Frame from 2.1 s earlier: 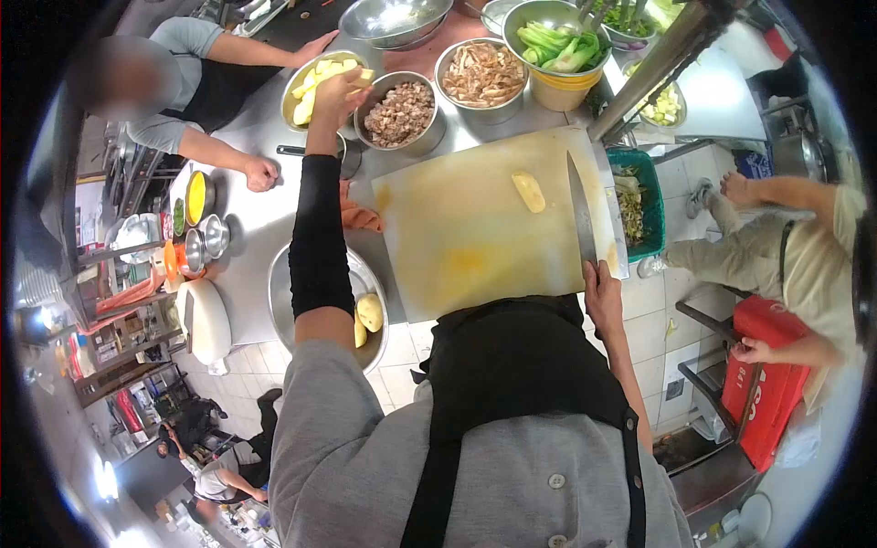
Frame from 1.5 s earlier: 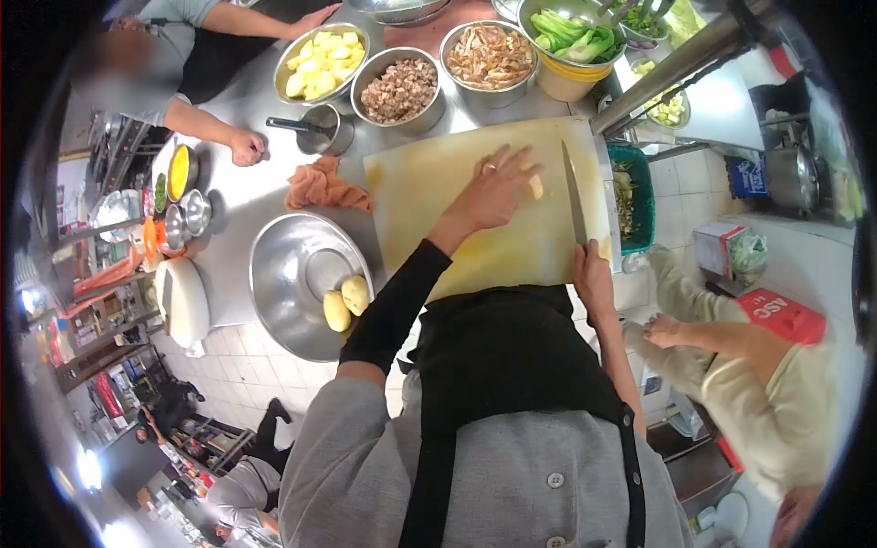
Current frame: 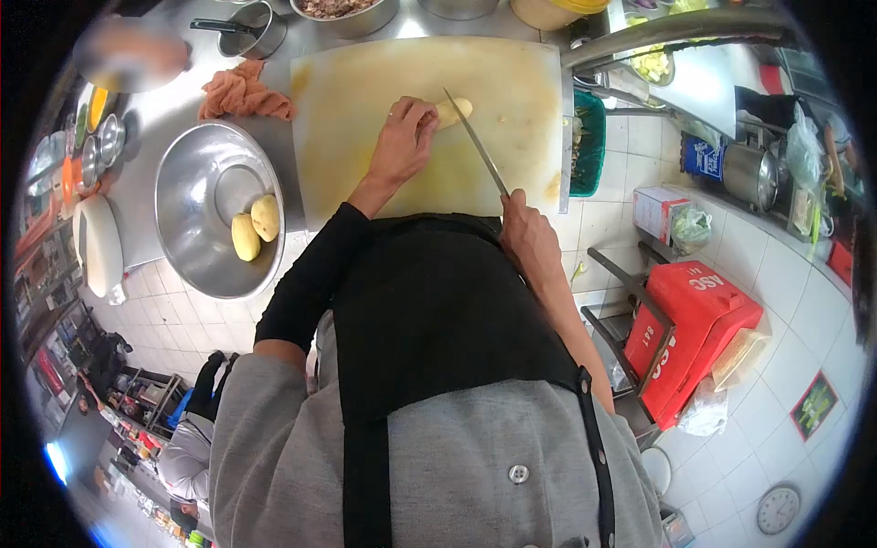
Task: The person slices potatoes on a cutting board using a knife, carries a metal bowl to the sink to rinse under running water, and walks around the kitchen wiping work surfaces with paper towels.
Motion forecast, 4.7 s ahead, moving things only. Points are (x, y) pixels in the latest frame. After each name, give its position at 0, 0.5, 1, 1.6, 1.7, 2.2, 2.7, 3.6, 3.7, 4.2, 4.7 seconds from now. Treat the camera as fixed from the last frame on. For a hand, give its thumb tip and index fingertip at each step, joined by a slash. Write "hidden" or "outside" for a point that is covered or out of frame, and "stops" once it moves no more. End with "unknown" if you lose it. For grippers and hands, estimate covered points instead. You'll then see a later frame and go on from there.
large kitchen knife with black handle: (482, 151) (474, 133) (453, 136) (550, 133) (559, 149) (525, 138) (515, 134) (501, 131) (508, 136) (505, 155) (529, 144)
peeled potato wedge: (449, 112) (445, 114) (446, 112) (441, 75) (380, 47) hidden hidden hidden hidden hidden hidden
large peeled potato: (245, 237) (245, 237) (245, 237) (245, 237) (245, 237) (245, 237) (245, 237) (336, 139) (384, 127) (421, 112) (391, 103)
left hand: (435, 123)/(433, 114) (429, 126)/(428, 119) (429, 120)/(431, 112) (445, 89)/(443, 65) (398, 49)/(393, 34) outside (155, 126)/(155, 114) (357, 166)/(345, 115) (400, 154)/(399, 103) (427, 132)/(429, 95) (366, 81)/(401, 73)
right hand: (504, 202)/(518, 213) (498, 186)/(511, 195) (474, 176)/(486, 182) (541, 178)/(542, 187) (548, 188)/(547, 200) (527, 184)/(534, 194) (519, 180)/(524, 190) (511, 186)/(519, 183) (518, 190)/(527, 182) (542, 247)/(533, 193) (553, 205)/(562, 209)

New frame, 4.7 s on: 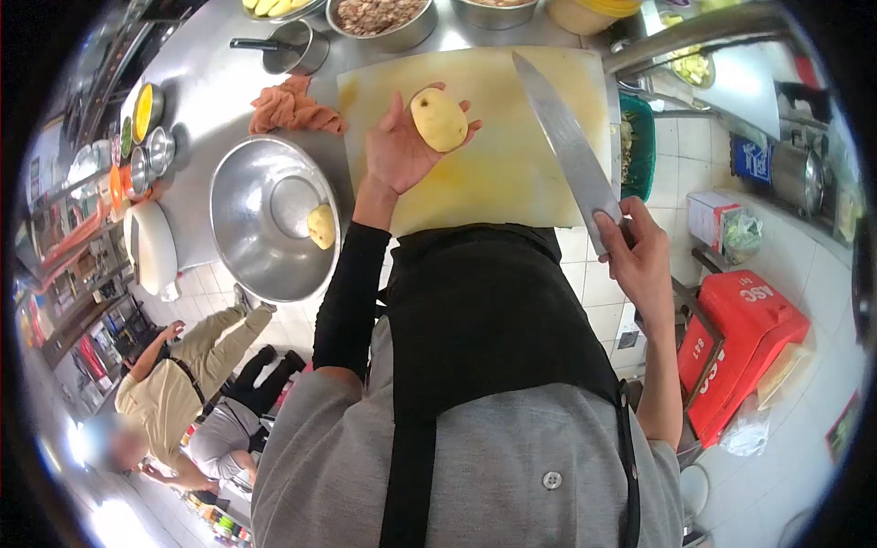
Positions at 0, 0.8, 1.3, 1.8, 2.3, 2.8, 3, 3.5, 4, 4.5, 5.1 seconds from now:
large kitchen knife with black handle: (575, 158) (537, 167) (541, 163) (546, 164) (543, 169) (531, 174) (525, 173) (532, 171) (534, 180) (535, 180) (592, 173)
large peeled potato: (438, 119) (434, 101) (436, 101) (442, 101) (443, 97) (439, 87) (440, 82) (441, 73) (434, 90) (438, 61) (431, 86)
left hand: (412, 99)/(445, 90) (425, 65)/(433, 72) (428, 62)/(436, 71) (435, 62)/(444, 70) (439, 60)/(442, 69) (431, 50)/(437, 58) (430, 47)/(437, 54) (417, 43)/(455, 53) (428, 51)/(440, 64) (406, 34)/(426, 29) (407, 72)/(416, 58)
right hand: (601, 220)/(610, 223) (644, 253)/(588, 185) (649, 256)/(595, 185) (661, 265)/(605, 191) (623, 250)/(589, 185) (578, 239)/(566, 190) (567, 234)/(562, 184) (585, 233)/(576, 181) (596, 249)/(574, 198) (575, 246)/(563, 200) (609, 232)/(614, 191)

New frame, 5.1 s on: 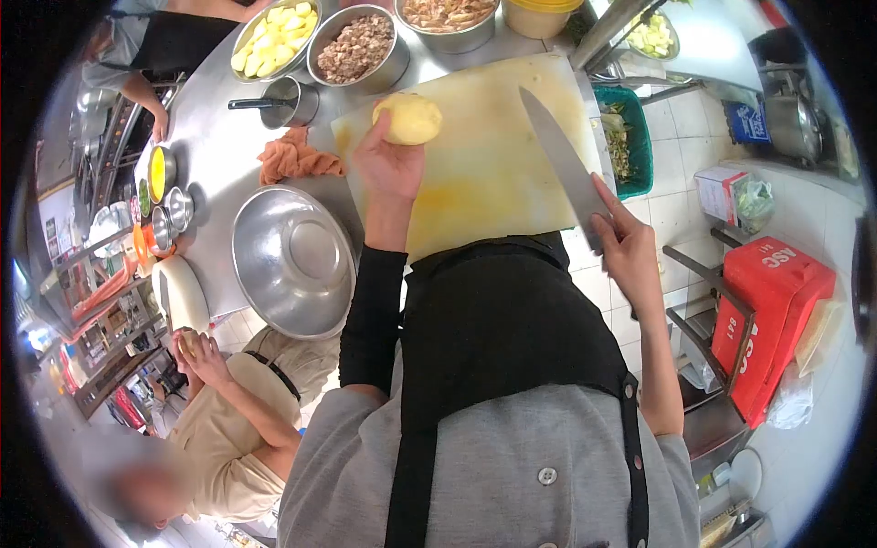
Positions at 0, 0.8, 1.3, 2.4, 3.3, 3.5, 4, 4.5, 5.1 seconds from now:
large kitchen knife with black handle: (569, 167) (560, 133) (559, 155) (545, 176) (520, 169) (509, 172) (497, 174) (538, 161) (521, 180)
large peeled potato: (407, 119) (430, 120) (448, 138) (442, 133) (419, 125) (417, 125) (412, 102) (434, 114) (455, 154)
left hand: (381, 111)/(388, 96) (437, 131)/(410, 95) (442, 130)/(451, 116) (410, 111)/(443, 106) (401, 86)/(427, 94) (397, 86)/(424, 92) (379, 90)/(398, 75) (411, 103)/(419, 90) (437, 121)/(458, 127)
right hand: (596, 220)/(594, 180) (563, 173)/(568, 177) (572, 206)/(575, 202) (598, 237)/(584, 186) (591, 229)/(564, 177) (565, 234)/(547, 182) (537, 227)/(518, 187) (574, 229)/(572, 181) (569, 230)/(563, 193)

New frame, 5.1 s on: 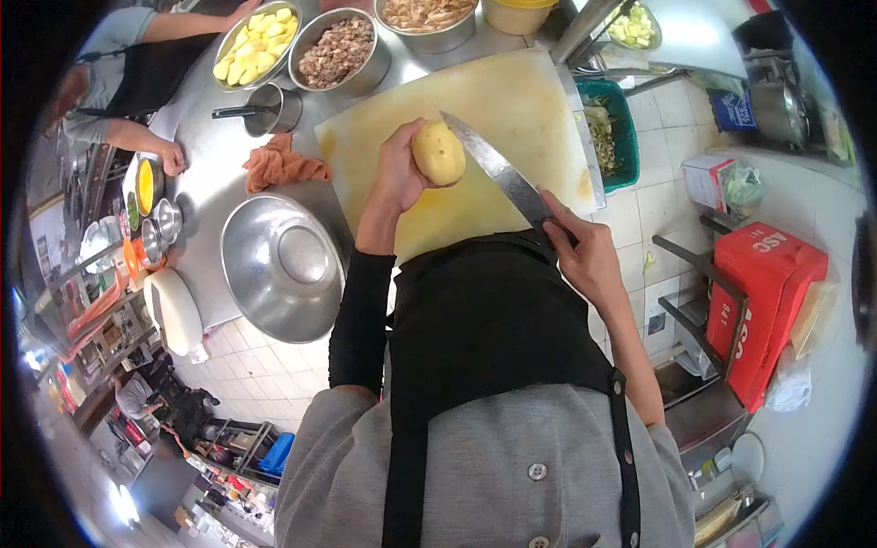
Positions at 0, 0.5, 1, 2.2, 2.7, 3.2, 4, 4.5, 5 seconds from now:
large kitchen knife with black handle: (506, 177) (511, 177) (529, 166) (583, 159) (564, 182) (568, 169) (511, 171) (494, 171) (495, 146)
large peeled potato: (438, 153) (443, 157) (442, 155) (429, 145) (443, 153) (451, 120) (440, 138) stops
left hand: (420, 122)/(440, 126) (423, 126)/(442, 131) (425, 127)/(440, 125) (437, 156)/(421, 124) (448, 159)/(428, 133) (436, 101)/(457, 96) (446, 138)/(425, 130) (444, 135)/(426, 139) (433, 134)/(426, 137)
right hand: (555, 224)/(548, 188) (556, 224)/(546, 190) (561, 211)/(556, 180) (598, 212)/(602, 205) (577, 226)/(582, 227) (582, 219)/(586, 208) (549, 233)/(529, 178) (540, 234)/(517, 187) (536, 212)/(520, 163)

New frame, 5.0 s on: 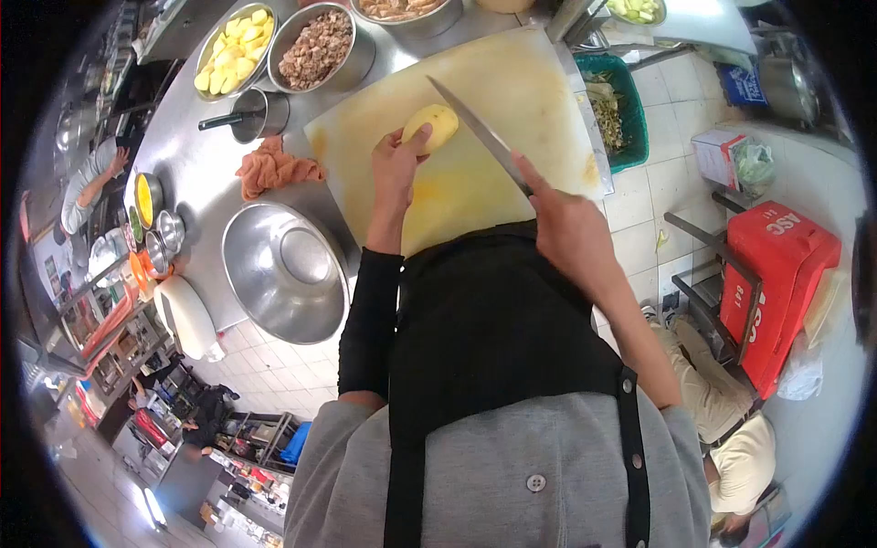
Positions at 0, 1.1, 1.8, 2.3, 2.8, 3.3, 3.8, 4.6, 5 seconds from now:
large kitchen knife with black handle: (489, 140) (524, 138) (584, 125) (593, 94) (517, 134) (601, 129) (482, 159) (444, 146) (464, 159)
large peeled potato: (430, 129) (424, 127) (382, 113) (390, 113) (411, 128) (432, 144) (437, 143) (427, 140) (432, 159)
left hand: (425, 127)/(419, 129) (417, 130)/(408, 119) (383, 112)/(367, 97) (401, 131)/(376, 97) (411, 134)/(394, 107) (427, 146)/(417, 128) (436, 153)/(431, 148) (428, 151)/(424, 144) (449, 98)/(462, 82)
right hand: (537, 209)/(517, 157) (544, 178)/(538, 139) (591, 175)/(593, 161) (603, 136)/(607, 143) (538, 182)/(547, 183) (601, 172)/(601, 185) (524, 200)/(540, 201) (488, 179)/(506, 181) (482, 178)/(498, 179)

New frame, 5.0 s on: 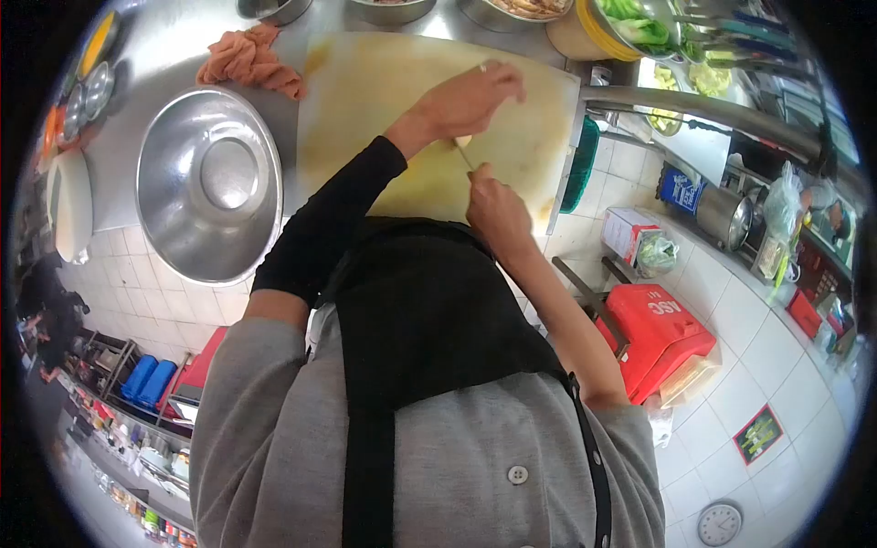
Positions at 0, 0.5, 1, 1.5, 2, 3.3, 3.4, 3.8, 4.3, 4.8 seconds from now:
large kitchen knife with black handle: (463, 155) (461, 149) (455, 148) (444, 128) (443, 131) (457, 117) stops
large peeled potato: (460, 138) (460, 138) (460, 138) (460, 138) (460, 138) (406, 146) (409, 145) (419, 139) (427, 121) (421, 118)
left hand: (491, 99)/(515, 95) (496, 110)/(524, 108) (483, 99)/(507, 89) (495, 72)/(518, 75) (490, 74)/(506, 75) (395, 162)/(402, 113) (407, 159)/(415, 112) (408, 150)/(408, 108) (401, 126)/(412, 82) (406, 126)/(410, 87)
right hand: (471, 180)/(484, 188) (475, 175)/(480, 178) (468, 184)/(476, 178) (458, 171)/(462, 173) (457, 174)/(462, 176) (471, 165)/(483, 170) stops

